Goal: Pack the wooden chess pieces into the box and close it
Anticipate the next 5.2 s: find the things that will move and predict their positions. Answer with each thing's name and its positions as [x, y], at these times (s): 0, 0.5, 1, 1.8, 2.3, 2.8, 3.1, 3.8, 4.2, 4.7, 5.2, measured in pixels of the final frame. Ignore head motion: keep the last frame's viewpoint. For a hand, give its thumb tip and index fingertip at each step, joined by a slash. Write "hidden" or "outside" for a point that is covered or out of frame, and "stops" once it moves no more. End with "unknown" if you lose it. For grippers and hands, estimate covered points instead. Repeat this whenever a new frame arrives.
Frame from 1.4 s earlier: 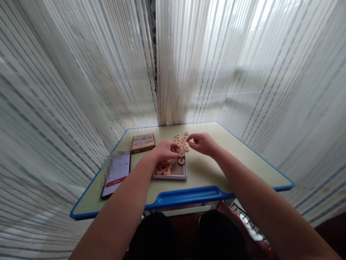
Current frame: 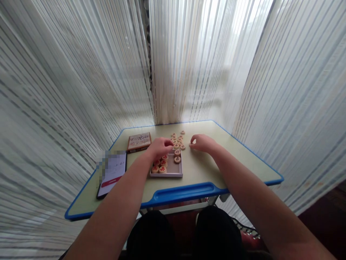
round wooden chess piece: [191, 146] [191, 145] [189, 146] [188, 149] [187, 149] [187, 149] [186, 147] [185, 147] [184, 146] [187, 152] [187, 152]
left hand: [172, 147]/[174, 147] [171, 147]/[174, 147] [172, 146]/[173, 149] [172, 150]/[173, 151] [171, 149]/[172, 150] [171, 148]/[172, 150] [170, 145]/[170, 147] [167, 141]/[167, 143] [170, 142]/[169, 144] [169, 143]/[169, 145] [167, 143]/[167, 145]
right hand: [191, 145]/[192, 143] [190, 145]/[191, 142] [189, 146]/[190, 144] [190, 150]/[187, 147] [188, 151]/[186, 147] [188, 151]/[188, 147] [186, 147]/[187, 145] [185, 149]/[185, 146] [183, 149]/[184, 145] [188, 152]/[187, 149] [186, 144]/[182, 142]

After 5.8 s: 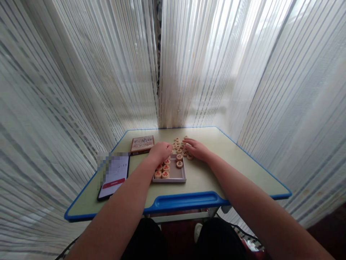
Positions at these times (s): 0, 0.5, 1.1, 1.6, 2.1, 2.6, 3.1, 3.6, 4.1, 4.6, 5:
round wooden chess piece: hidden [187, 145] [187, 143] [182, 145] [180, 146] [184, 146] [179, 162] stops
left hand: [171, 145]/[171, 149] [170, 142]/[173, 143] [171, 143]/[173, 145] [177, 144]/[175, 147] [178, 144]/[177, 147] [174, 149]/[176, 149] [175, 152]/[174, 156] [176, 150]/[174, 155] [175, 150]/[173, 153] [176, 153]/[175, 156] [176, 153]/[175, 155]
right hand: [185, 145]/[181, 142] [187, 146]/[184, 145] [186, 144]/[183, 139] [180, 148]/[178, 142] [179, 149]/[178, 145] [183, 148]/[183, 145] [181, 163]/[180, 159] stops

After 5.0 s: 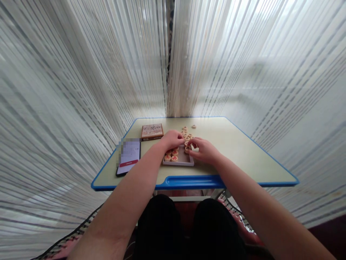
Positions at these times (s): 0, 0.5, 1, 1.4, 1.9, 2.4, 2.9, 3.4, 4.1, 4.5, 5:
round wooden chess piece: [194, 126] [194, 126] [194, 126] [194, 126] [194, 126] [194, 126] [195, 129] [196, 133] [196, 129] [197, 126] [187, 138]
left hand: [185, 140]/[183, 143] [184, 140]/[183, 142] [186, 137]/[185, 139] [176, 123]/[177, 127] [173, 119]/[181, 129] [175, 117]/[182, 129] [176, 119]/[181, 130] [183, 129]/[181, 134] [188, 137]/[185, 139] [185, 139]/[186, 139] [180, 139]/[180, 141]
right hand: [189, 150]/[188, 147] [190, 146]/[190, 144] [196, 134]/[196, 139] [201, 135]/[199, 137] [197, 134]/[199, 137] [197, 128]/[195, 123] [196, 131]/[193, 131] [195, 133]/[195, 132] [195, 130]/[194, 125] [196, 128]/[195, 122] [186, 142]/[184, 133]

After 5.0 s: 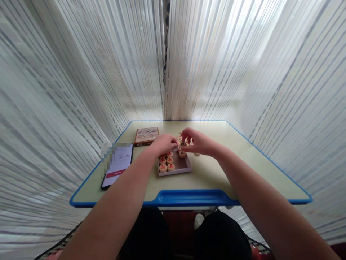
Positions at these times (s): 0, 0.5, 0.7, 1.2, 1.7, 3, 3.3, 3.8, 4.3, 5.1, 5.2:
round wooden chess piece: [183, 144] hidden hidden hidden hidden [181, 153] stops
right hand: [183, 149]/[181, 138] [180, 162]/[175, 160] [180, 162]/[176, 162] [181, 162]/[177, 161] [183, 162]/[180, 161] [182, 155]/[180, 153] [184, 160]/[177, 155] [183, 161]/[176, 154] [189, 138]/[185, 137] [193, 139]/[193, 139] [193, 139]/[194, 139]

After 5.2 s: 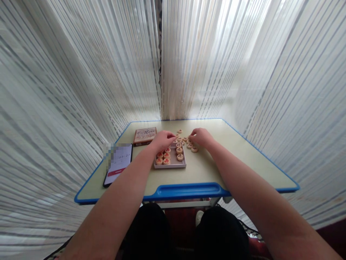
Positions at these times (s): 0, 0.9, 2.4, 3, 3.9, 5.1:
round wooden chess piece: [190, 137] [181, 130] [180, 155] stops
left hand: [176, 138]/[176, 139] [181, 132]/[180, 134] [176, 135]/[177, 138] stops
right hand: [190, 137]/[191, 137] [178, 134]/[180, 128] [184, 157]/[180, 151] [184, 159]/[180, 154] [183, 158]/[177, 157] [182, 158]/[178, 156]

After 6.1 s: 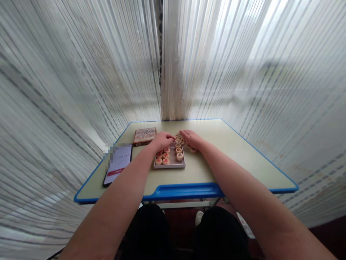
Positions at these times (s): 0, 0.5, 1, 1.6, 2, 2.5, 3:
round wooden chess piece: hidden [188, 135] [190, 136] [192, 137] [191, 137] [192, 136] [176, 146]
left hand: [173, 139]/[176, 140] [173, 139]/[175, 139] [173, 144]/[175, 144] [168, 143]/[171, 144] [169, 144]/[172, 144] [169, 146]/[173, 145] [166, 143]/[170, 144]
right hand: [180, 132]/[179, 133] [188, 134]/[186, 134] [189, 135]/[189, 134] [191, 136]/[192, 135] [191, 136]/[191, 136] [191, 136]/[191, 135] [177, 148]/[175, 145]

